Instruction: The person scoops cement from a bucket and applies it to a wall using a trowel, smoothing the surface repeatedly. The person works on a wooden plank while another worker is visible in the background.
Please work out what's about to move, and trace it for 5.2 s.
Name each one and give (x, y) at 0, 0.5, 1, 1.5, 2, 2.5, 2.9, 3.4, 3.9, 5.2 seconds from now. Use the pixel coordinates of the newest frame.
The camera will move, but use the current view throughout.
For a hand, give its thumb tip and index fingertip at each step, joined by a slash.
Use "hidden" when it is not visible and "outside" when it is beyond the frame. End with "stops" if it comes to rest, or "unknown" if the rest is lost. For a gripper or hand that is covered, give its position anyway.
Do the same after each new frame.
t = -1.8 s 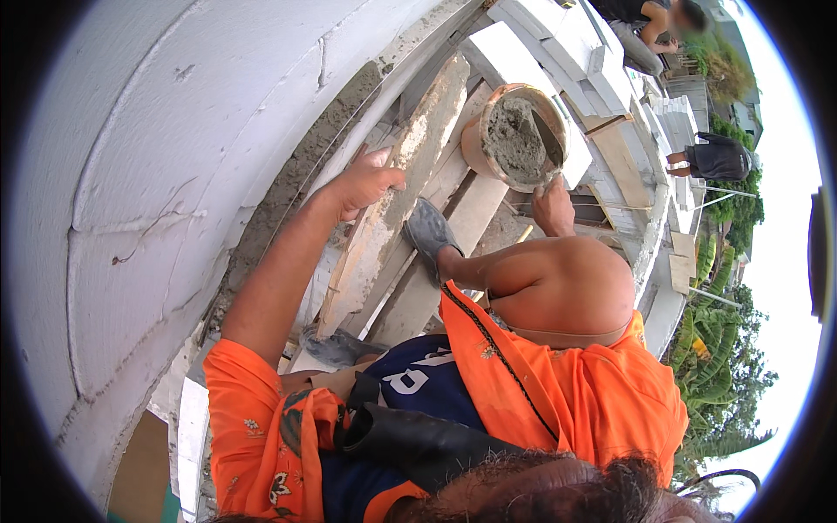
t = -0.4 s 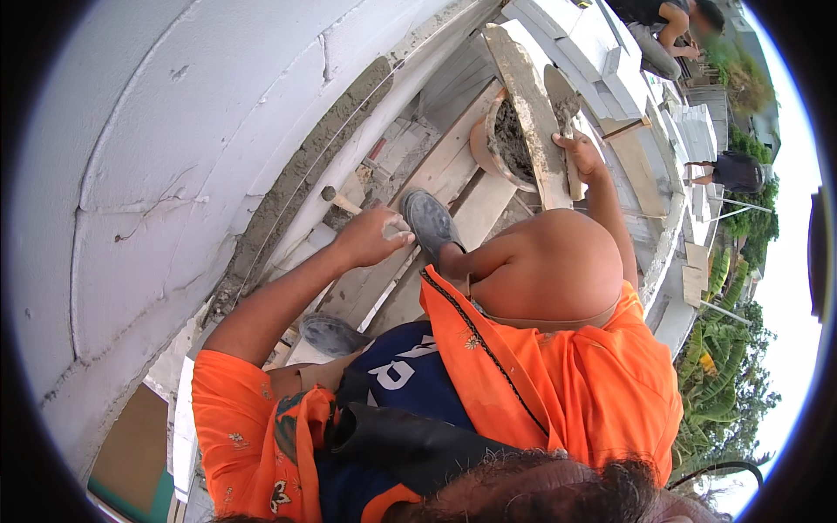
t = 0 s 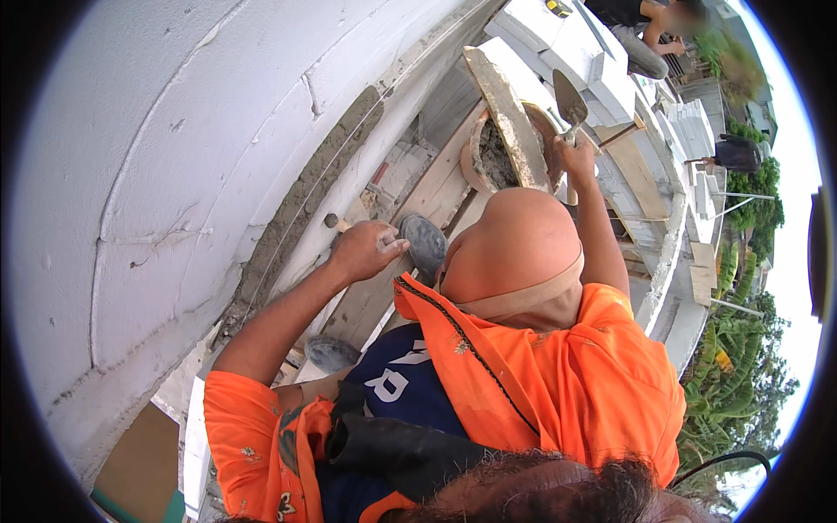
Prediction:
pointed steel trowel with wooden handle: (573, 115) (472, 107) (364, 201) (327, 219) (299, 282) (302, 244) (320, 276) (532, 91) (547, 127) (560, 144)
cement-stained wooden board: (507, 118) (507, 118) (507, 118) (507, 118) (507, 118) (507, 118) (507, 118) (507, 118) (517, 138) (502, 71)
left hand: (406, 248)/(393, 242) (382, 301)/(366, 296) (315, 390)/(333, 391) (353, 359)/(355, 372) (348, 356)/(355, 369) (347, 357)/(355, 370) (341, 359)/(348, 366) (305, 354)/(313, 358) (304, 353)/(310, 357) (295, 365)/(290, 368)
right hand: (557, 138)/(564, 143) (507, 126)/(516, 122) (384, 190)/(385, 180) (331, 229)/(342, 232) (299, 288)/(315, 287) (299, 254)/(311, 260) (330, 281)/(343, 271) (545, 123)/(556, 132) (533, 148)/(537, 144) (571, 157)/(584, 160)

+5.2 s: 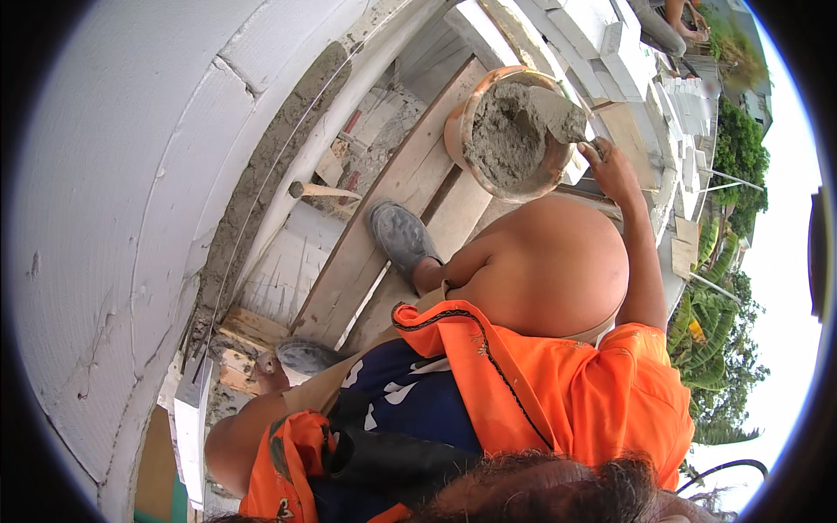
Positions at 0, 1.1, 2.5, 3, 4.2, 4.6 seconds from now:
pointed steel trowel with wooden handle: (570, 127) (398, 172) (237, 267) (253, 211) (543, 172) (526, 164)
left hand: (270, 356)/(265, 358) (278, 346)/(268, 345) (280, 345)/(273, 345) (279, 343)/(273, 341) (312, 379)/(278, 342) (312, 377)/(278, 341)
right hand: (582, 146)/(595, 150) (428, 178)/(444, 173) (263, 269)/(272, 259) (279, 209)/(287, 196) (542, 176)/(554, 177) (553, 180)/(550, 187)

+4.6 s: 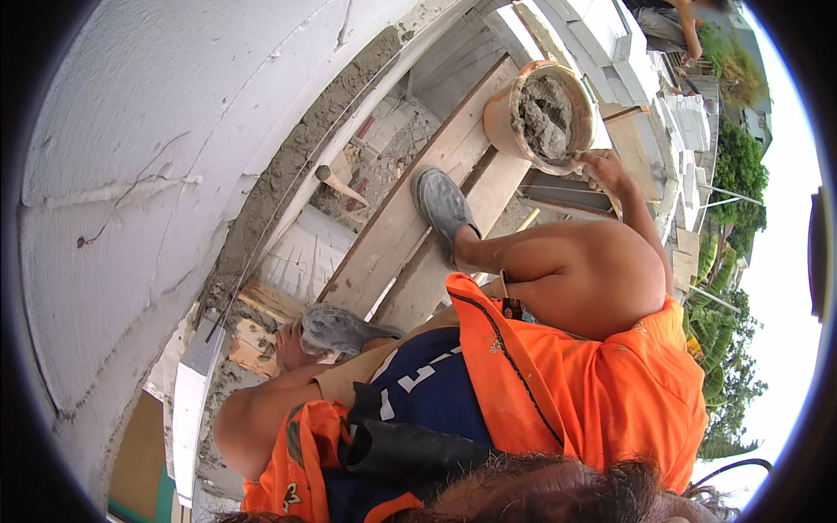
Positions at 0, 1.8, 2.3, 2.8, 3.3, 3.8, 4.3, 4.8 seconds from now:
pointed steel trowel with wooden handle: (556, 146) (328, 163) (318, 168) (510, 85) (563, 126) (553, 143) (459, 124) (326, 188)
right hand: (580, 160)/(577, 168) (342, 161)/(356, 169) (340, 166)/(353, 156) (545, 103)/(550, 92) (570, 138)/(575, 138) (568, 149)/(570, 159) (504, 120)/(503, 115) (349, 171)/(342, 153)

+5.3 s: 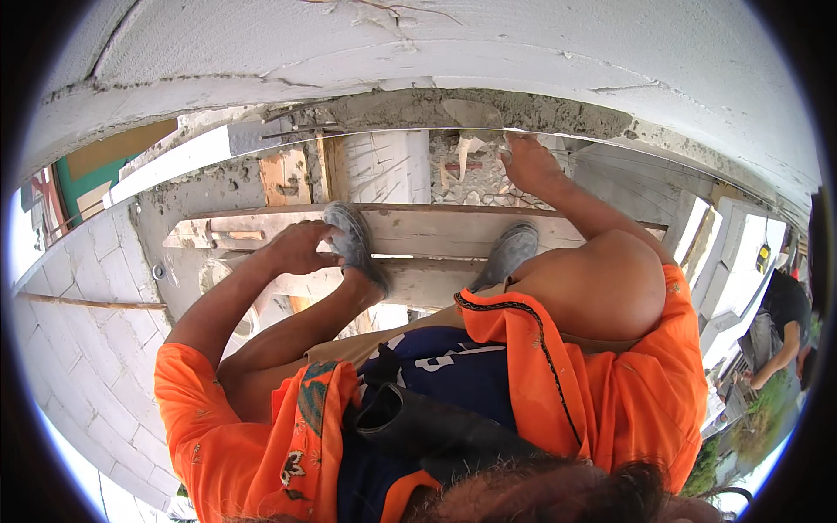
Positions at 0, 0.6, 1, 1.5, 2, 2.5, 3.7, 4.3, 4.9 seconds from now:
pointed steel trowel with wooden handle: (484, 120) (524, 128) (606, 156) (657, 335) (626, 320) (633, 261) (604, 153) (583, 143) (574, 148)
left hand: (341, 264)/(339, 234) (461, 244)/(448, 200) (458, 241)/(446, 200) (457, 230)/(448, 194) (455, 227)/(444, 195) (457, 227)/(443, 195) (428, 210)/(414, 192) (432, 211)/(418, 181) (432, 209)/(421, 180)
right hand: (508, 159)/(513, 141) (534, 158)/(544, 157) (608, 182)/(616, 184) (651, 360)/(653, 359) (617, 331)/(612, 337) (614, 295)/(610, 288) (590, 157)/(581, 158) (568, 149)/(559, 152) (564, 165)/(572, 170)

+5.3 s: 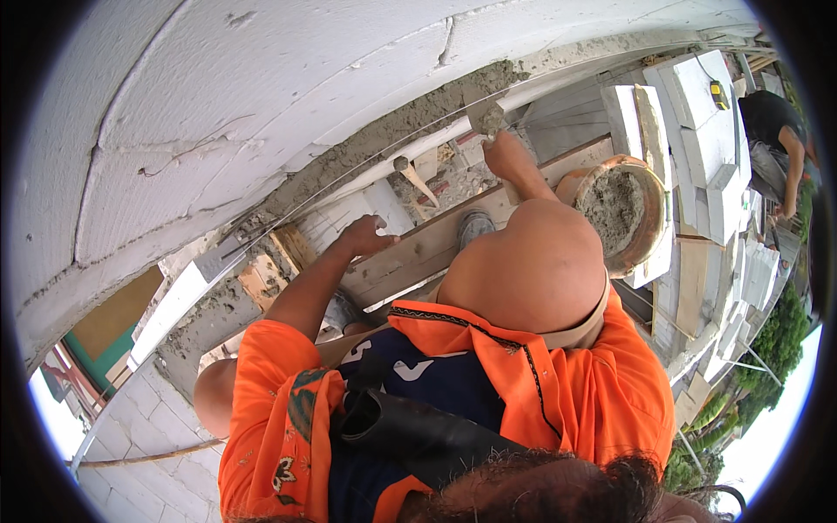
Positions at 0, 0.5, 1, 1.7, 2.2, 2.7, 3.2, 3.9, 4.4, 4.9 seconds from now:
pointed steel trowel with wooden handle: (488, 120) (460, 187) (384, 218) (390, 241) (403, 254) (392, 247) (295, 262) (278, 341) (289, 354) (333, 263)
cream bucket of pale mortar: hidden hidden (260, 395) (266, 401) (268, 396) (276, 359) (266, 366) (259, 371) (259, 365) (282, 365)
left hand: (398, 242)/(386, 225) (318, 300)/(306, 301) (339, 331)/(345, 320) (293, 405)/(298, 391) (302, 403)/(299, 387) (314, 387)/(314, 371) (295, 386)/(293, 372) (271, 391)/(283, 369) (266, 392)/(279, 369) (288, 393)/(296, 373)
right hand: (490, 144)/(503, 144) (498, 218)/(497, 194) (418, 248)/(401, 217) (403, 259)/(398, 232) (410, 265)/(403, 237) (410, 267)/(407, 241) (331, 276)/(320, 254) (300, 328)/(299, 316) (289, 342)/(303, 330) (352, 250)/(364, 239)

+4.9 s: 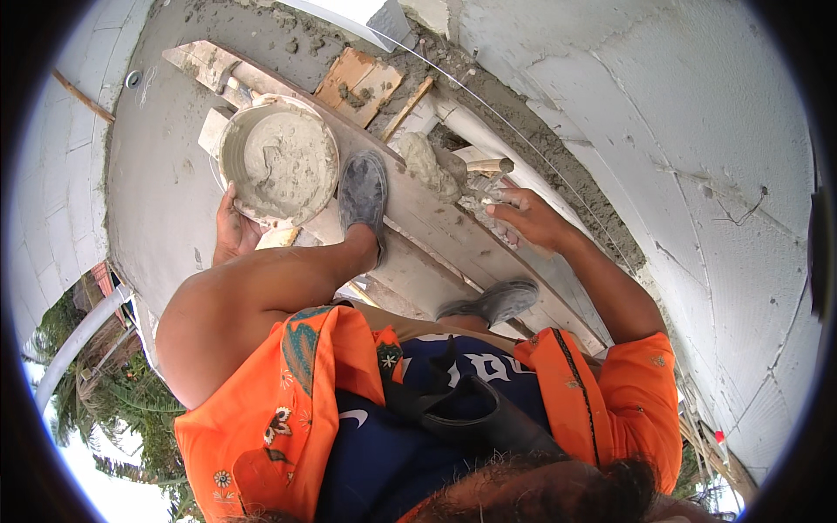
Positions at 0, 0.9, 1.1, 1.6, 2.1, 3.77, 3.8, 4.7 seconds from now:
pointed steel trowel with wooden handle: (451, 180) (524, 138) (496, 135) (548, 172) (509, 201) (581, 224) (581, 222) (595, 244)
left hand: (236, 181)/(262, 172) (247, 171)/(263, 166) (246, 173)/(262, 168) (244, 171)/(256, 166) (247, 177)/(265, 166) (229, 167)/(250, 158) (228, 166)/(249, 158) (224, 148)/(246, 140)
right hand: (488, 209)/(487, 205) (527, 174)/(540, 157) (498, 167)/(498, 171) (548, 201)/(550, 206) (526, 244)/(531, 222) (571, 245)/(584, 226) (575, 242)/(588, 224) (599, 258)/(596, 270)

